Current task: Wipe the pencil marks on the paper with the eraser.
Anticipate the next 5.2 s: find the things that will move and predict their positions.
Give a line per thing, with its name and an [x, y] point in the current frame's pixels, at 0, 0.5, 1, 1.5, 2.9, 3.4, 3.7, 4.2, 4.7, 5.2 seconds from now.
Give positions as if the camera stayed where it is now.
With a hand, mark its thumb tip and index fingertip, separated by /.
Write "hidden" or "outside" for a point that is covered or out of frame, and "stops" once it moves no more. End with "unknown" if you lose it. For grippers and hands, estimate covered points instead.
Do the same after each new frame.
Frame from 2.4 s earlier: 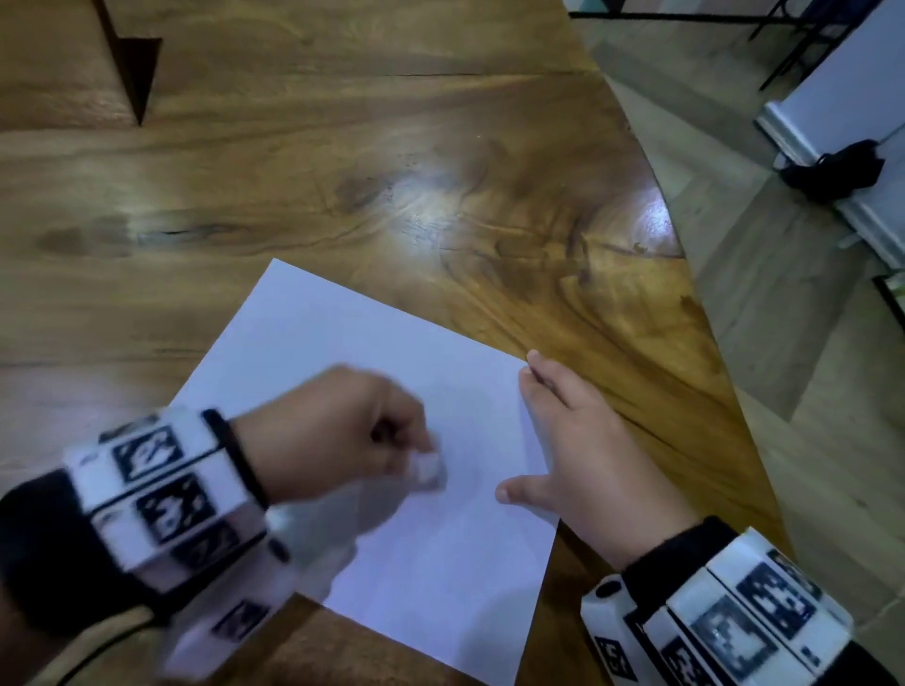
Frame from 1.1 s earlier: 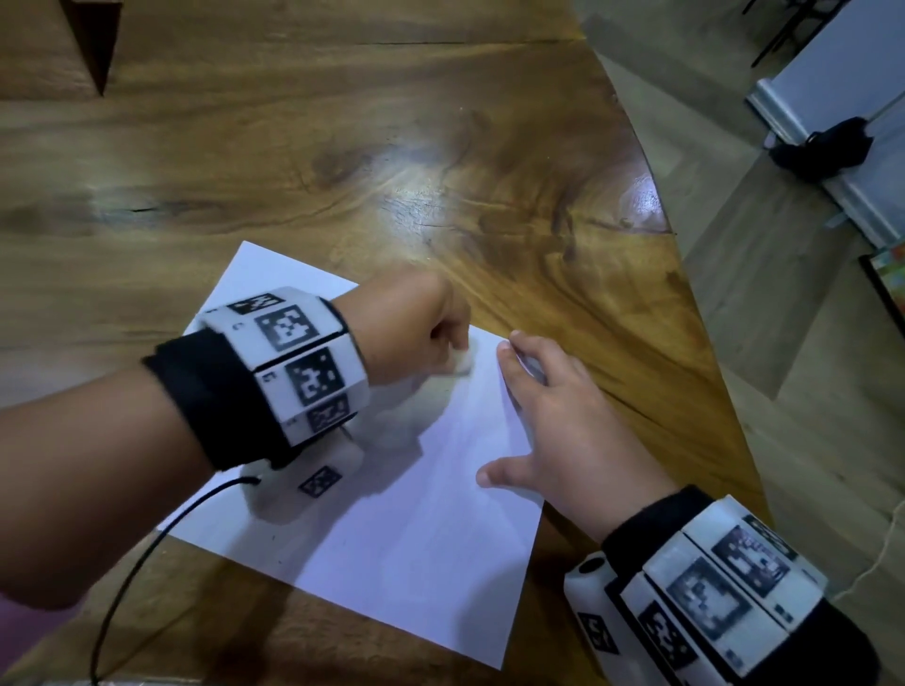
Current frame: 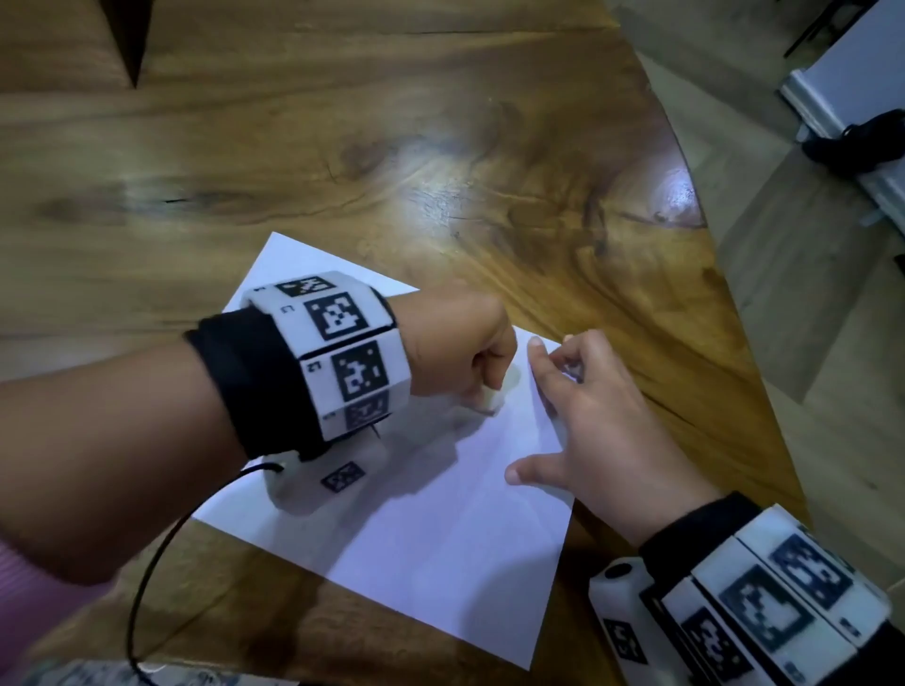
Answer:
small white eraser: [486, 400] [514, 358] [522, 355] [504, 402] [456, 486] [443, 507] [480, 417] [435, 487] [457, 518] [435, 572]
left hand: [503, 389]/[503, 379] [519, 354]/[524, 347] [523, 342]/[528, 338] [509, 386]/[508, 386] [446, 468]/[462, 472] [423, 507]/[435, 505] [485, 411]/[482, 411] [428, 478]/[427, 484] [452, 502]/[443, 508] [399, 576]/[397, 585]
right hand: [492, 475]/[521, 328] [492, 472]/[526, 325] [490, 471]/[526, 327] [494, 469]/[528, 325] [505, 480]/[534, 339] stops

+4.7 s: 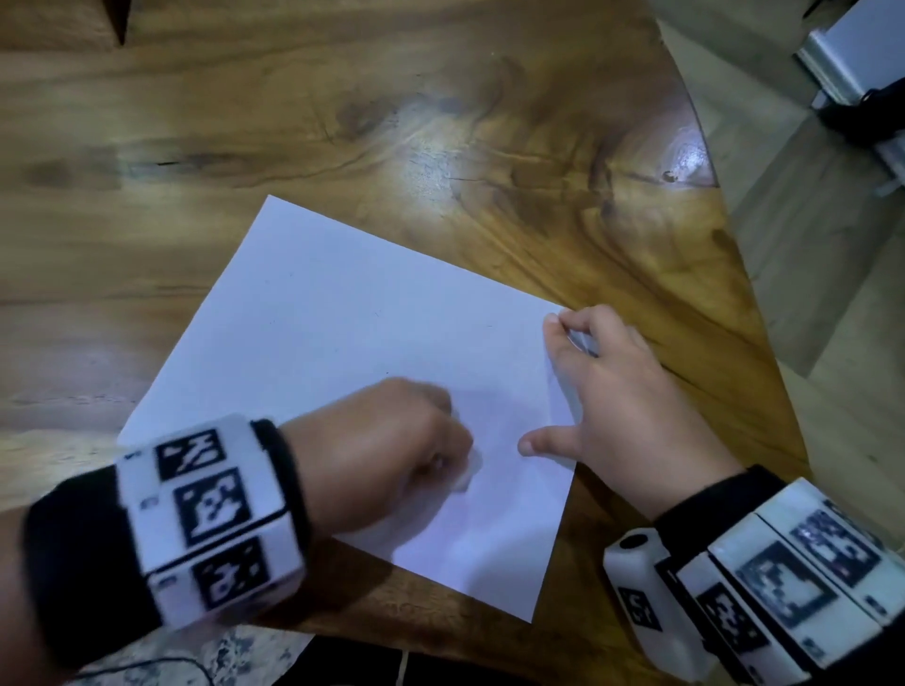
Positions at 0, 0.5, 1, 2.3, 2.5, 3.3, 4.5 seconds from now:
small white eraser: [458, 477] [437, 529] [415, 529] [426, 542] [482, 405] [529, 401] [555, 398]
left hand: [453, 461]/[444, 467] [401, 533]/[399, 541] [412, 524]/[405, 527] [412, 545]/[407, 528] [482, 397]/[486, 404] [529, 379]/[537, 381] [565, 373]/[557, 382]
right hand: [506, 440]/[537, 302] [506, 441]/[537, 302] [507, 440]/[539, 301] [505, 435]/[537, 297] [516, 438]/[540, 301] [534, 458]/[576, 310] [535, 461]/[581, 304]

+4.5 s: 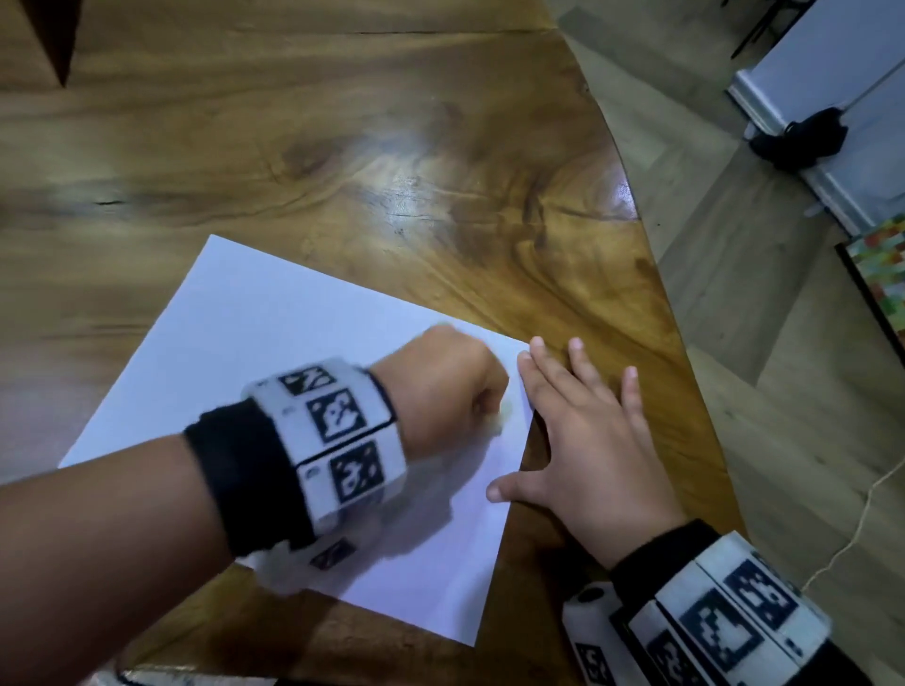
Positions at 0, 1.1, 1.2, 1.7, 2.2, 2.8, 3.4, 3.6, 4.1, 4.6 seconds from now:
small white eraser: [491, 423] [434, 493] [470, 407] [493, 408] [491, 400] [498, 340] [469, 428] [438, 498] [423, 487] [446, 489]
left hand: [499, 398]/[493, 407] [427, 473]/[438, 479] [472, 408]/[479, 403] [502, 403]/[501, 393] [503, 390]/[493, 390] [503, 322]/[503, 313] [474, 411]/[457, 419] [430, 475]/[428, 478] [409, 474]/[402, 483] [426, 488]/[426, 494]
right hand: [474, 485]/[514, 332] [470, 482]/[518, 331] [470, 492]/[519, 331] [475, 524]/[518, 335] stops

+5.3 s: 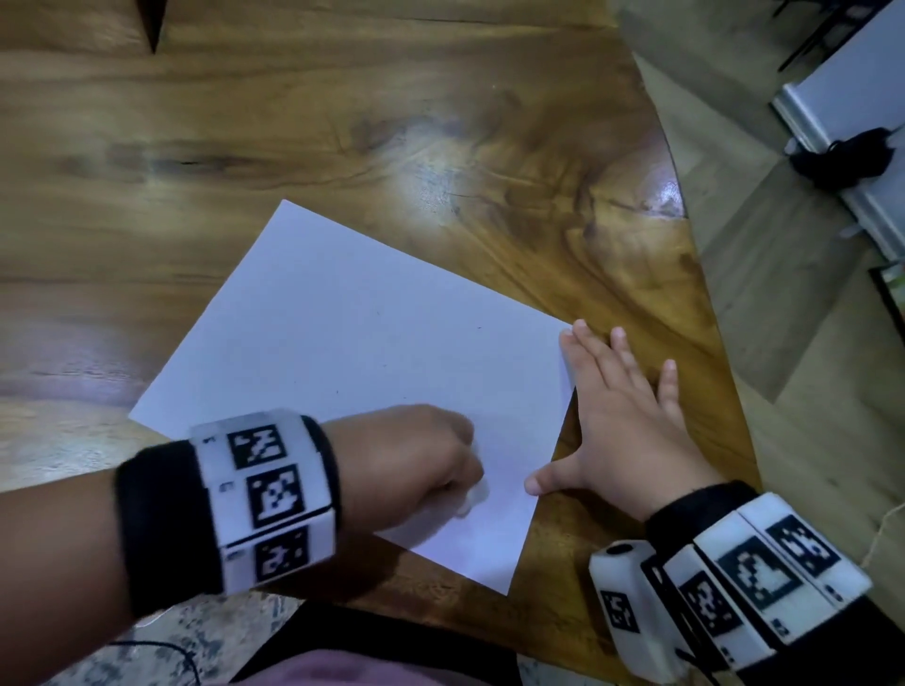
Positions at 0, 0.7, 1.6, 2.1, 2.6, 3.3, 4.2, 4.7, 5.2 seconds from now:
small white eraser: [465, 502] [496, 460] [432, 526] [415, 488] [401, 480] [459, 483] [505, 466] [470, 498] [436, 529]
left hand: [459, 489]/[447, 500] [488, 465]/[481, 460] [436, 507]/[434, 517] [405, 468]/[393, 476] [392, 459]/[402, 468] [456, 469]/[443, 477] [505, 452]/[493, 463] unknown

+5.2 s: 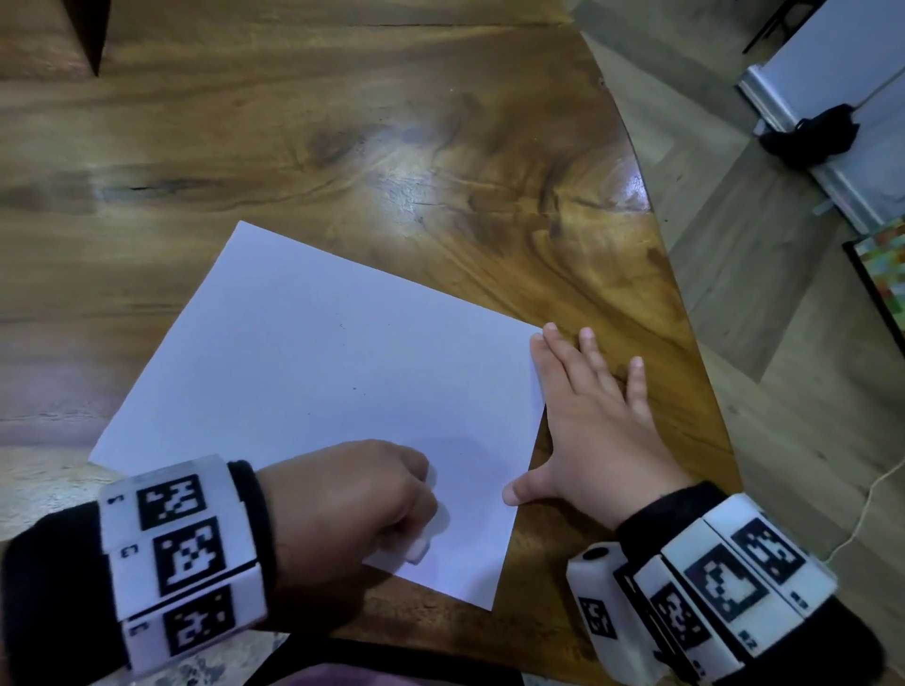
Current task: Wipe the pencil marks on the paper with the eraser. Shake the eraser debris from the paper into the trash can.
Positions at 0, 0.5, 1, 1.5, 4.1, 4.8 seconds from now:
small white eraser: [416, 549] [406, 419] [371, 179] [356, 176] hidden hidden
white sheet of paper: [337, 413] [337, 413] [337, 413] [329, 417] outside outside
left hand: [390, 553]/[384, 580] [390, 420]/[406, 420] [370, 169]/[380, 163] [240, 367]/[197, 293] outside outside
right hand: [491, 495]/[535, 322] [490, 495]/[535, 323] [487, 487]/[537, 319] [488, 408]/[540, 323] [90, 660]/[45, 615] [174, 562]/[158, 536]

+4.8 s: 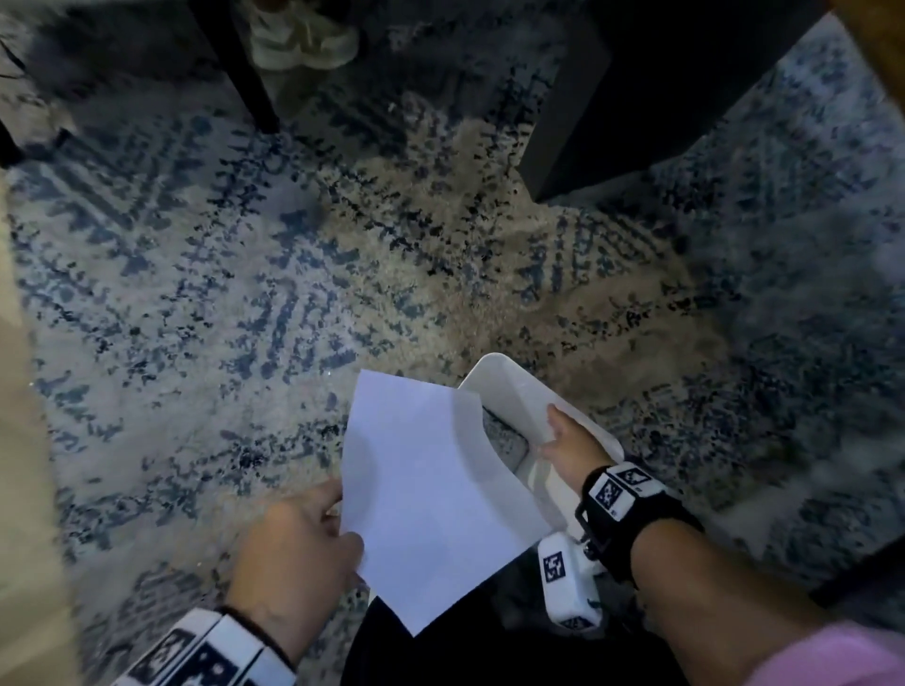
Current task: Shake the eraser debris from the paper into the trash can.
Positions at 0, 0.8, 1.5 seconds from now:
white sheet of paper: [428, 488] [447, 502] [441, 487]
left hand: [351, 546]/[389, 493] [396, 539]/[432, 501] [386, 530]/[410, 486]
right hand: [540, 445]/[547, 402] [464, 486]/[471, 461] [516, 499]/[520, 485]

